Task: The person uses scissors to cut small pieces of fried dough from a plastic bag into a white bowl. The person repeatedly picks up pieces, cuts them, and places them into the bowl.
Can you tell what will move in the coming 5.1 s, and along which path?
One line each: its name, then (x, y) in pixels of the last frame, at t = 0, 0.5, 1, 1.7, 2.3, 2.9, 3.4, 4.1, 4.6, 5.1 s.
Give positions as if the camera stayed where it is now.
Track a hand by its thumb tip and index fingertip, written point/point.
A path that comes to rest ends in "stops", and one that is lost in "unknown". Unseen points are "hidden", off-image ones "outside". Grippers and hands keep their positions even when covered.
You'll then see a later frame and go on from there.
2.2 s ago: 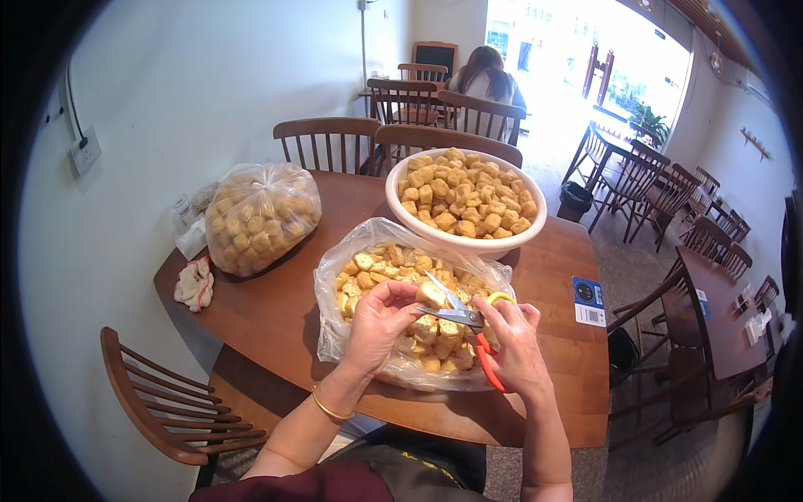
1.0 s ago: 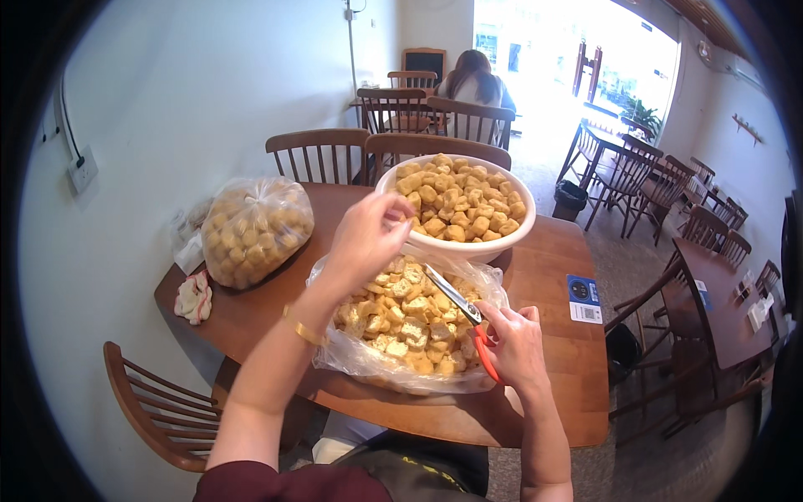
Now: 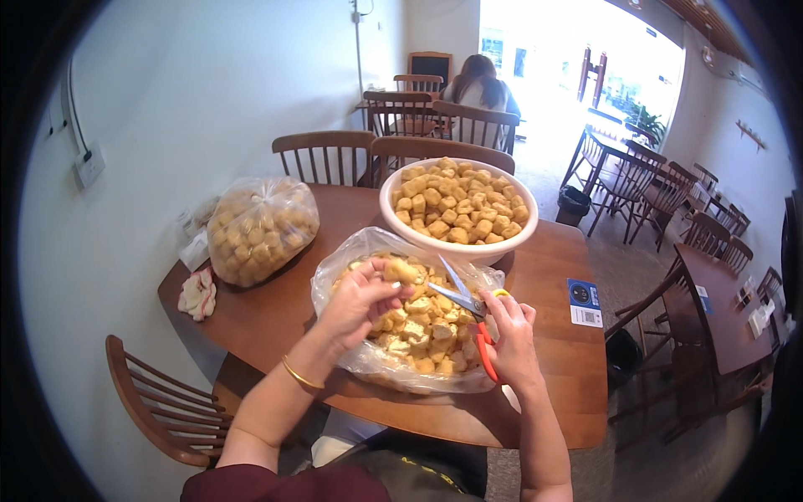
scissors with red and yellow handles: (478, 309) (465, 318) (462, 323) (466, 322) (462, 322) (459, 329) (462, 323) (461, 320) (472, 314) (464, 320)
golden fried dough piece: (400, 271) (417, 300) (421, 301) (404, 295) (423, 300) (418, 300) hidden hidden hidden hidden
golden fried dough piece: hidden hidden hidden hidden hidden hidden hidden (427, 198) (403, 291) (416, 301)
left hand: (396, 280)/(399, 263) (410, 309)/(415, 289) (416, 312)/(422, 294) (398, 303)/(397, 290) (412, 311)/(411, 295) (404, 307)/(403, 299) (446, 222)/(449, 210) (423, 200)/(429, 197) (397, 299)/(397, 279) (408, 309)/(411, 288)
right hand: (477, 331)/(482, 293) (471, 343)/(471, 298) (469, 344)/(467, 305) (472, 344)/(470, 308) (470, 347)/(467, 304) (459, 352)/(460, 319) (467, 342)/(468, 318) (468, 339)/(471, 314) (478, 338)/(480, 297) (472, 345)/(471, 302)

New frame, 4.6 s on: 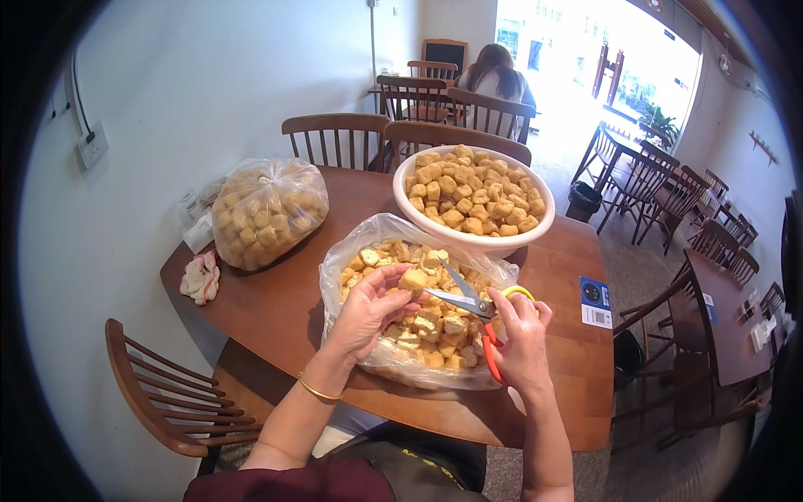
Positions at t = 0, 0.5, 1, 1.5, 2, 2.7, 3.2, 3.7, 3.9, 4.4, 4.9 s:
scissors with red and yellow handles: (484, 309) (475, 314) (472, 319) (480, 315) (476, 316) (473, 321) (476, 315) (471, 314) (468, 316) (481, 309) (498, 306)
golden fried dough piece: (414, 281) (427, 292) (428, 289) (418, 280) (434, 289) (433, 286) hidden hidden hidden hidden hidden
golden fried dough piece: hidden hidden hidden hidden hidden hidden hidden hidden hidden (413, 245) (416, 275)
left hand: (408, 290)/(409, 268) (419, 300)/(423, 278) (418, 299)/(421, 282) (409, 288)/(411, 277) (422, 298)/(425, 282) (416, 292)/(418, 286) (411, 264)/(410, 251) (495, 202)/(503, 198) (495, 207)/(499, 205) (408, 253)/(414, 233) (422, 287)/(413, 271)
right hand: (489, 333)/(494, 292) (482, 340)/(485, 296) (478, 343)/(478, 307) (481, 337)/(485, 301) (484, 341)/(486, 296) (477, 343)/(477, 309) (480, 337)/(485, 310) (477, 333)/(483, 306) (474, 333)/(480, 307) (483, 330)/(492, 304) (497, 327)/(503, 293)

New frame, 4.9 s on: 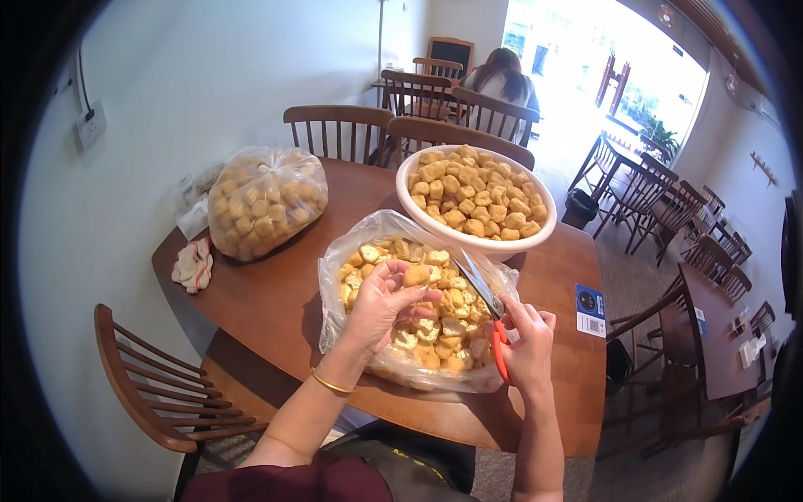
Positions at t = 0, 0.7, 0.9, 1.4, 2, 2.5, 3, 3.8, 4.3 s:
scissors with red and yellow handles: (496, 310) (492, 310) (488, 312) (480, 316) (477, 321) (485, 315) (482, 315) (476, 322) (482, 317)
golden fried dough piece: (417, 275) (419, 278) (421, 275) (436, 289) (438, 287) (429, 279) (440, 283) (439, 283) hidden
left hand: (421, 287)/(414, 271) (415, 286)/(419, 267) (416, 286)/(417, 263) (431, 304)/(430, 274) (427, 300)/(425, 280) (419, 290)/(417, 277) (427, 295)/(428, 276) (425, 292)/(424, 286) (421, 279)/(419, 265)
right hand: (494, 331)/(502, 297) (486, 331)/(498, 300) (485, 336)/(495, 299) (482, 338)/(489, 298) (480, 343)/(482, 311) (482, 338)/(489, 302) (484, 340)/(492, 297) (479, 343)/(479, 310) (482, 337)/(489, 311)

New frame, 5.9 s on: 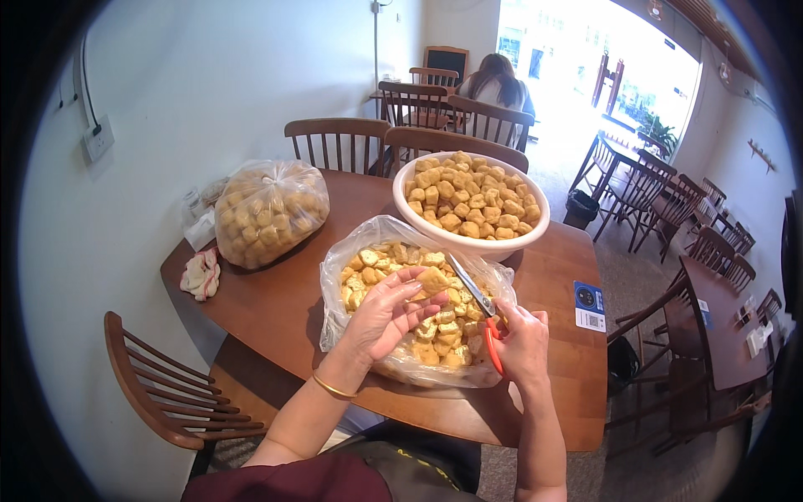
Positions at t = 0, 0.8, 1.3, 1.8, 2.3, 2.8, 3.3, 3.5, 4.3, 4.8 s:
scissors with red and yellow handles: (488, 309) (479, 312) (476, 314) (477, 322) (479, 311) (477, 314) (474, 322) (480, 321) (490, 306) (493, 306)
left hand: (413, 281)/(424, 271) (425, 294)/(423, 274) (431, 296)/(428, 277) (418, 292)/(416, 281) (424, 294)/(421, 276) (428, 294)/(428, 279) (421, 290)/(420, 285) (417, 291)/(416, 281) (472, 214)/(472, 213) (430, 215)/(430, 209)
right hand: (487, 328)/(495, 303) (481, 335)/(486, 294) (480, 337)/(484, 300) (475, 339)/(478, 313) (483, 335)/(487, 296) (481, 336)/(483, 301) (478, 341)/(476, 313) (482, 338)/(482, 314) (492, 324)/(500, 303) (492, 322)/(500, 301)

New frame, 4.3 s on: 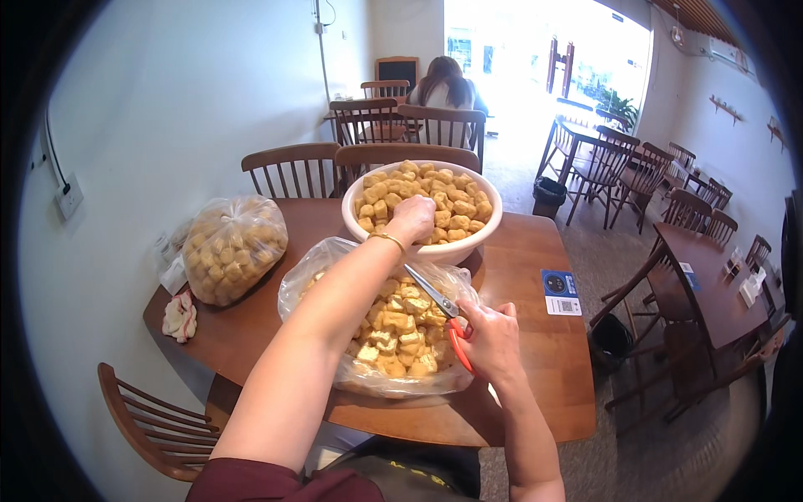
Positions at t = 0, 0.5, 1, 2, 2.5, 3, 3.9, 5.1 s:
scissors with red and yellow handles: (450, 310) (454, 309) (448, 309) (437, 321) (438, 322) (436, 320) (430, 332) (435, 321)
golden fried dough piece: hidden (384, 231) (374, 289) (393, 298) (377, 302) (390, 301) (376, 307) hidden
left hand: (425, 222)/(425, 220) (372, 231)/(373, 226) (368, 301)/(365, 281) (387, 313)/(385, 291) (371, 312)/(370, 295) (380, 318)/(379, 294) (365, 308)/(362, 293) (439, 207)/(436, 195)
right hand: (455, 328)/(460, 305) (455, 325)/(460, 304) (450, 331)/(454, 294) (447, 343)/(441, 305) (446, 344)/(441, 312) (451, 342)/(441, 301) (438, 347)/(439, 332) (443, 338)/(449, 319)

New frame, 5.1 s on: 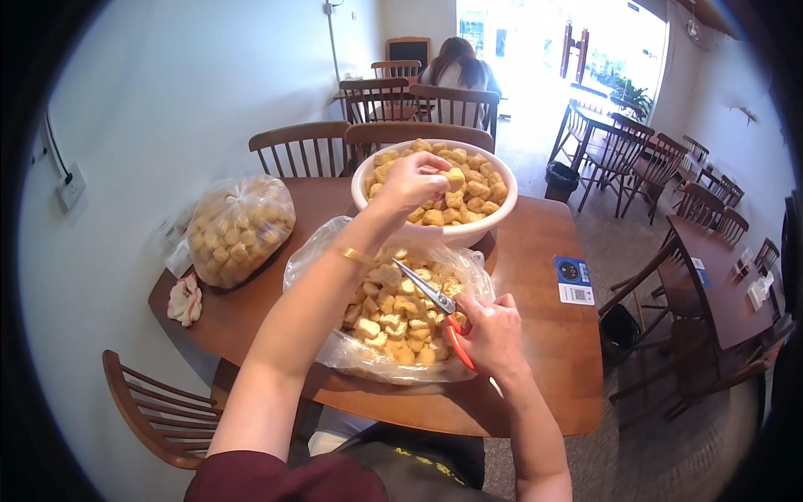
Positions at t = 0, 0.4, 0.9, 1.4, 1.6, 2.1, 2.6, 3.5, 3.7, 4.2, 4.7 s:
golden fried dough piece: (450, 178) (386, 264) (385, 278) (397, 287) (397, 290) (394, 281) (385, 290) (399, 310) (400, 299) (399, 278) (405, 280)
left hand: (454, 186)/(450, 173) (375, 276)/(378, 258) (384, 291)/(378, 268) (392, 301)/(389, 277) (391, 302)/(389, 278) (386, 296)/(382, 274) (377, 290)/(377, 278) (391, 306)/(401, 288) (388, 298)/(395, 279) (387, 290)/(383, 271) (389, 291)/(391, 272)
right hand: (454, 323)/(461, 304) (457, 324)/(462, 303) (461, 325)/(458, 286) (461, 328)/(455, 284) (461, 329)/(454, 285) (448, 330)/(449, 297) (459, 324)/(457, 299) (464, 326)/(453, 297) (465, 322)/(460, 289) (461, 326)/(456, 285) (461, 329)/(452, 289)

